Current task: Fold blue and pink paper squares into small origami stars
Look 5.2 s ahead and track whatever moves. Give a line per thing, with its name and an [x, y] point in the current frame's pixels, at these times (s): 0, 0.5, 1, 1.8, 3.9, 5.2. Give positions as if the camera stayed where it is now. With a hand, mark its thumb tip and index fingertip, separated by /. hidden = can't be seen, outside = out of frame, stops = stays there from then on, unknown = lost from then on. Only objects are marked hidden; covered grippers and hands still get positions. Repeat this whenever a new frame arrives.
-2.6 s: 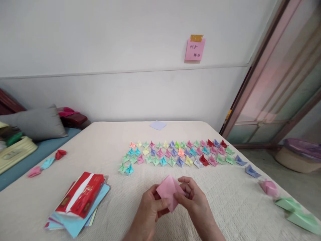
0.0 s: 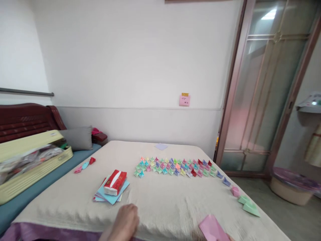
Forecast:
pink origami paper: hidden hidden [190, 238] [190, 225] [173, 193] [172, 191]
left hand: [136, 219]/[138, 215] [112, 229]/[119, 226] outside unknown

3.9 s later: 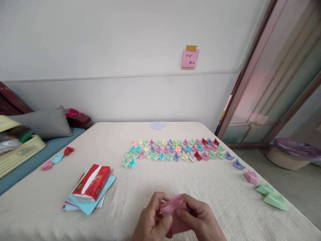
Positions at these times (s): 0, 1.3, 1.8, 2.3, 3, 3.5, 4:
pink origami paper: [175, 214] [173, 211] [172, 209] [170, 204] [169, 200] [170, 205] [170, 205]
left hand: [173, 214]/[171, 202] [166, 211]/[173, 216] [163, 216]/[172, 226] [169, 219]/[165, 221] [173, 215]/[162, 216] stops
right hand: [176, 208]/[175, 212] [184, 213]/[178, 213] [187, 219]/[178, 223] [183, 221]/[173, 223] [180, 219]/[168, 220] [176, 198]/[178, 217] [174, 202]/[181, 218]

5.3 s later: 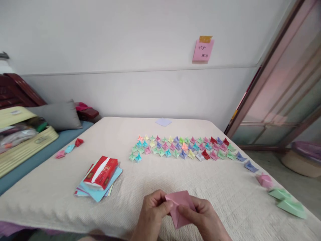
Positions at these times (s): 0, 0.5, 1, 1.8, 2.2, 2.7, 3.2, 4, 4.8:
pink origami paper: [181, 207] [180, 209] [180, 212] [179, 200] [185, 233] [181, 207] [178, 205] [184, 214] [183, 207]
left hand: [174, 200]/[171, 207] [169, 195]/[169, 206] [175, 197]/[173, 209] [170, 197]/[168, 205] [173, 224]/[176, 224] [172, 193]/[177, 202] [178, 207]/[175, 209] [171, 208]/[181, 219] [171, 209]/[172, 217]

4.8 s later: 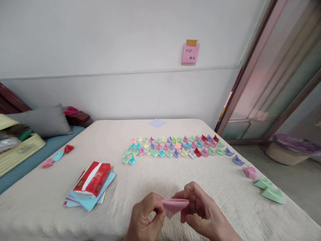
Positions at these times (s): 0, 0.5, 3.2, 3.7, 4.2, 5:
pink origami paper: [174, 206] [174, 210] [174, 203] [172, 211] [176, 213] [176, 207]
left hand: [163, 209]/[163, 218] [166, 212]/[165, 200] unknown
right hand: [188, 220]/[184, 204] [181, 205]/[183, 212] [181, 200]/[178, 212] [184, 213]/[173, 190] [184, 215]/[179, 196] [186, 208]/[180, 188]

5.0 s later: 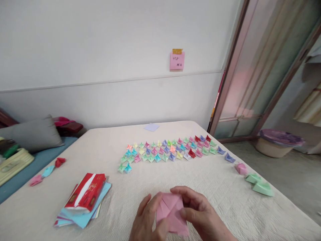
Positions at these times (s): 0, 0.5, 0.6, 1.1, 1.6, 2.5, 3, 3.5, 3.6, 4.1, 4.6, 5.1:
pink origami paper: [171, 212] [164, 204] [165, 207] [167, 218] [172, 217] [174, 214] [173, 216] [170, 216] stops
left hand: [160, 218]/[162, 224] [160, 203]/[162, 205] [161, 205]/[162, 210] [160, 206]/[166, 207] [161, 221]/[174, 225] unknown
right hand: [179, 212]/[173, 192] [170, 206]/[170, 211] [169, 204]/[174, 215] [174, 206]/[169, 207] [181, 212]/[179, 220] [172, 221]/[172, 212] [172, 213]/[175, 216] [167, 215]/[171, 225] [167, 216]/[171, 225] [166, 215]/[171, 224] [168, 212]/[174, 223] [167, 213]/[171, 222]

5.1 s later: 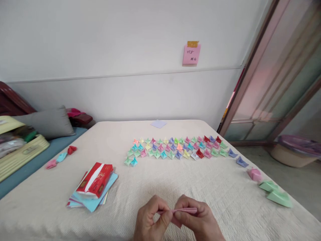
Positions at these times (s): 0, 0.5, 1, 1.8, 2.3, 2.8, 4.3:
pink origami paper: [177, 214] [176, 213] [176, 212] [176, 224] [177, 208] [170, 200] [174, 213]
left hand: [170, 210]/[169, 220] [168, 207]/[166, 218] [167, 206]/[165, 217] [170, 208]/[166, 218] [176, 210]/[173, 220] [167, 202]/[165, 214] [172, 205]/[171, 212]
right hand: [175, 210]/[178, 218] [181, 201]/[181, 209] [182, 202]/[178, 199] [180, 217]/[184, 227] [179, 203]/[185, 211] [182, 203]/[184, 205] [179, 208]/[181, 216]

